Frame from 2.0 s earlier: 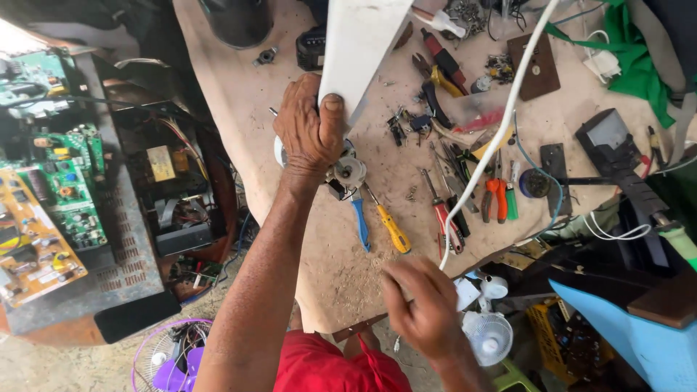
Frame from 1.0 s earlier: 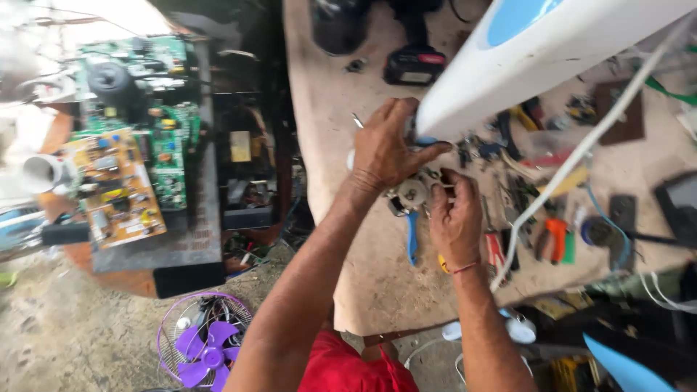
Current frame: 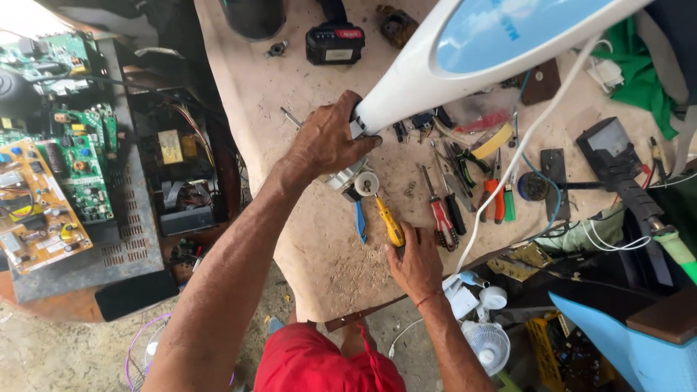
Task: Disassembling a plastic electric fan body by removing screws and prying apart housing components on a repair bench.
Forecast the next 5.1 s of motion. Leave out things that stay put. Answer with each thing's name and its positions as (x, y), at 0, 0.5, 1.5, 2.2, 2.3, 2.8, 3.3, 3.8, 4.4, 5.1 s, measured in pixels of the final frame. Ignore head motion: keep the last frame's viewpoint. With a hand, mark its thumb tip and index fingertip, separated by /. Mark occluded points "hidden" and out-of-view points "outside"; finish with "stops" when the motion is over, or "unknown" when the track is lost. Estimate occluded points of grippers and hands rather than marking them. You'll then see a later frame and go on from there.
white and blue fan body with motor: (463, 49) (414, 34) (393, 70) (392, 70) (396, 72) (398, 54) (392, 58) (405, 48) (422, 56) (458, 105)
yellow-handled screwdriver: (388, 219) (388, 219) (388, 219) (388, 219) (388, 219) (398, 223) (417, 230) (426, 236) (442, 236) (449, 228)
white plastic motor cover: (311, 172) (329, 188) (336, 198) (329, 188) (330, 187) (370, 210) (382, 194) (373, 177) (383, 172) (393, 180)
left hand: (377, 143)/(363, 110) (399, 137)/(373, 109) (386, 136)/(353, 123) (379, 140)/(369, 108) (380, 146)/(372, 110) (397, 159)/(363, 145) (417, 111)/(374, 108) (410, 106)/(366, 92) (427, 101)/(385, 93) (433, 138)/(411, 122)
right hand: (387, 247)/(401, 221) (385, 245)/(403, 220) (389, 238)/(401, 221) (390, 239)/(401, 222) (390, 239)/(401, 222) (390, 240)/(399, 222) (400, 246)/(403, 237) (401, 256)/(403, 241) (414, 258)/(417, 246) (409, 245)/(411, 230)

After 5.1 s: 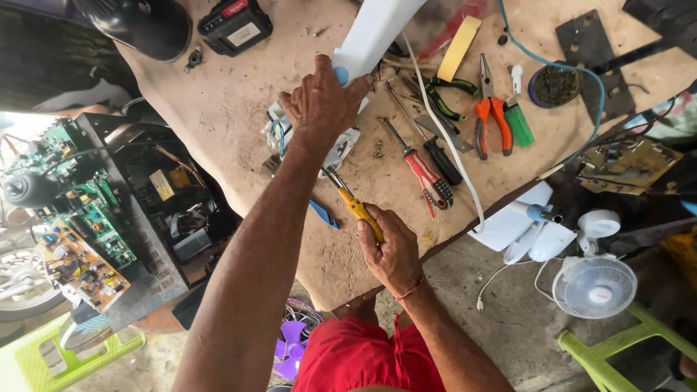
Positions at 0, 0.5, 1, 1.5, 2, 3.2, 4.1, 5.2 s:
white and blue fan body with motor: (376, 27) (362, 36) stops
white plastic motor cover: (339, 149) (328, 149) (328, 144) (331, 143) (320, 149) (320, 149) (320, 149) (316, 143)
left hand: (365, 82)/(335, 73) (320, 114)/(322, 97) (326, 176)/(323, 117) (325, 178)/(323, 112) (341, 180)/(344, 191) (342, 183)/(345, 185) (330, 184)/(333, 180) (337, 117)/(332, 105)
right hand: (363, 221)/(364, 203) (357, 215)/(357, 204) (361, 212)/(354, 208) (345, 225)/(370, 204) (352, 216)/(368, 198) (386, 225)/(377, 216) (364, 224)/(363, 215) (357, 233)/(359, 216)

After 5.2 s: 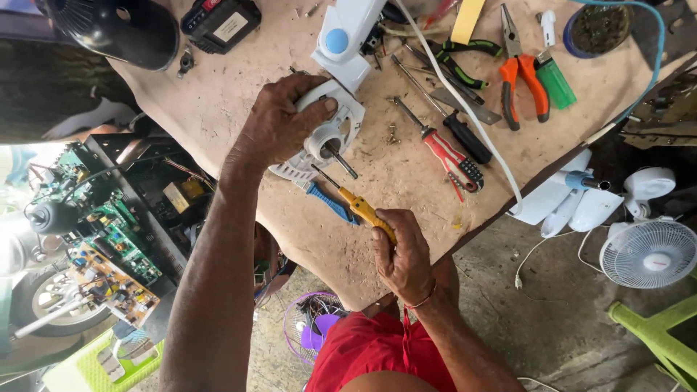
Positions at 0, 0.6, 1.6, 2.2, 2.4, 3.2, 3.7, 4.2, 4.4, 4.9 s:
yellow-handled screwdriver: (355, 203) (352, 194) (334, 192) (326, 194) (325, 189) (326, 190) (324, 185) (316, 190) (319, 186) (327, 184)
white plastic motor cover: (321, 136) (326, 136) (314, 131) (311, 129) (310, 128) (307, 128) stops
left hand: (339, 105)/(333, 92) (344, 104)/(334, 85) (327, 95)/(327, 82) (322, 94)/(322, 79) (314, 92)/(319, 74) (311, 90)/(321, 75) (310, 87)/(320, 74) stops
right hand: (378, 229)/(378, 211) (380, 210)/(371, 205) (350, 224)/(351, 202) (340, 226)/(343, 195) (349, 227)/(330, 206) (340, 224)/(342, 192) (338, 217)/(345, 189) (336, 224)/(333, 198) (331, 216)/(341, 197) (342, 210)/(362, 191)

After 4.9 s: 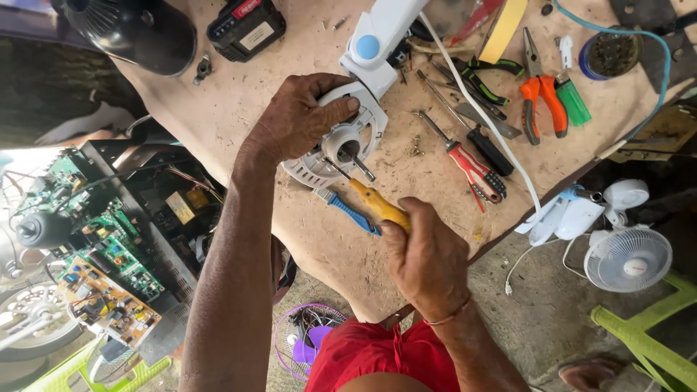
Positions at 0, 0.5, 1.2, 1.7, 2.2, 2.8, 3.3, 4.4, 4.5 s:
white and blue fan body with motor: (388, 19) (388, 19) (362, 24) (357, 23) (366, 3) outside (373, 4) stops
yellow-handled screwdriver: (369, 197) (362, 205) (379, 184) (365, 183) (348, 184) (348, 193) (366, 191) (352, 190) (345, 197)
white plastic motor cover: (339, 137) (339, 137) (316, 125) (313, 124) (312, 130) stops
left hand: (357, 100)/(358, 83) (357, 100)/(358, 83) (327, 84)/(334, 75) (323, 84)/(333, 74) (327, 87)/(337, 83) (332, 89)/(344, 83) (337, 94)/(346, 87) (332, 91)/(345, 80) (335, 91)/(345, 86)
right hand: (387, 223)/(403, 203) (373, 235)/(381, 210) (394, 206)/(409, 190) (378, 208)/(393, 190) (369, 220)/(369, 202) (389, 228)/(366, 212) (400, 207)/(417, 196) (380, 213)/(394, 191) (373, 222)/(375, 199)

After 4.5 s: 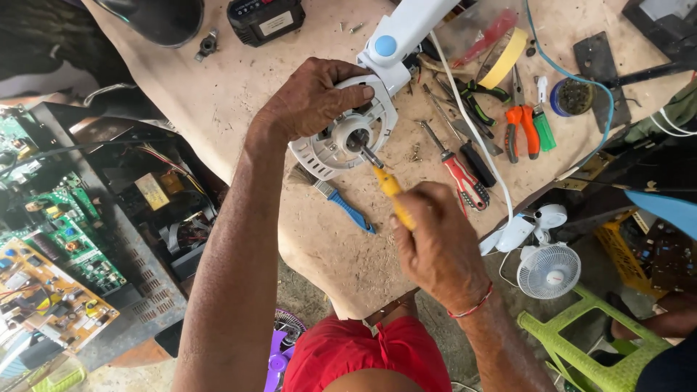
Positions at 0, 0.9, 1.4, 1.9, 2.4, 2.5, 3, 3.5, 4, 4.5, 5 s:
white and blue fan body with motor: (411, 21) (433, 21) (438, 39) stops
yellow-handled screwdriver: (390, 188) (436, 200) (461, 217) (464, 219) (428, 213) (427, 201) stops
white plastic motor cover: (344, 128) (362, 144) (404, 135) (389, 161) (387, 162) (388, 163) (382, 168) (436, 210) (467, 208) (394, 226) (385, 215)
left hand: (374, 91)/(375, 88) (396, 119)/(394, 105) (411, 142)/(399, 128) (372, 190)/(367, 175) (368, 191)/(365, 169) (355, 191)/(364, 168) (364, 159)/(367, 120) (363, 154)/(358, 115) (383, 223)/(380, 207) (374, 219)/(370, 205) (368, 210)/(362, 199)
right hand: (393, 217)/(398, 196) (469, 208)/(467, 200) (486, 232)/(481, 227) (484, 239)/(481, 235) (403, 220)/(432, 196) (381, 198)/(408, 167) (377, 187)/(402, 167) (439, 227)/(453, 198) (483, 231)/(486, 206) (406, 235)/(400, 204) (395, 220)/(390, 200)

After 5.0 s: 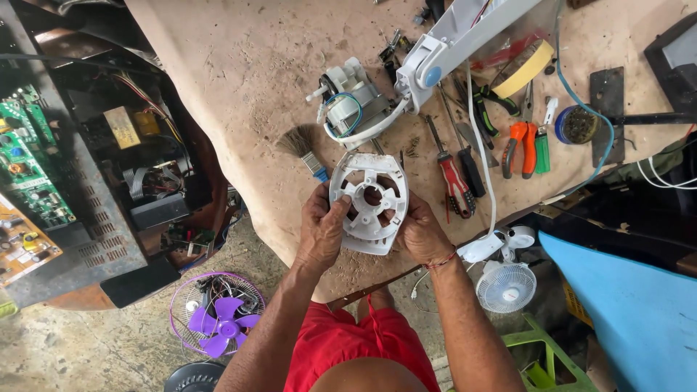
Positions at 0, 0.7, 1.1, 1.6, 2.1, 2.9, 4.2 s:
white plastic motor cover: (369, 203) (364, 198) (367, 198) (374, 192) (394, 195) (391, 189) (376, 190)
blue-handled paintbrush: (314, 166) (314, 166) (314, 166) (314, 166) (314, 166) (318, 169) (298, 146)
left hand: (353, 194)/(349, 181) (345, 198)/(338, 178) (346, 198)/(340, 179) (352, 194)/(344, 175) (345, 207)/(360, 189) (378, 202)/(380, 204) (321, 182)/(339, 163)
right hand: (378, 210)/(378, 188) (380, 198)/(384, 193) (384, 198)/(389, 194) (362, 210)/(398, 182) (407, 204)/(419, 185) (414, 190)/(421, 170) (409, 199)/(419, 173)

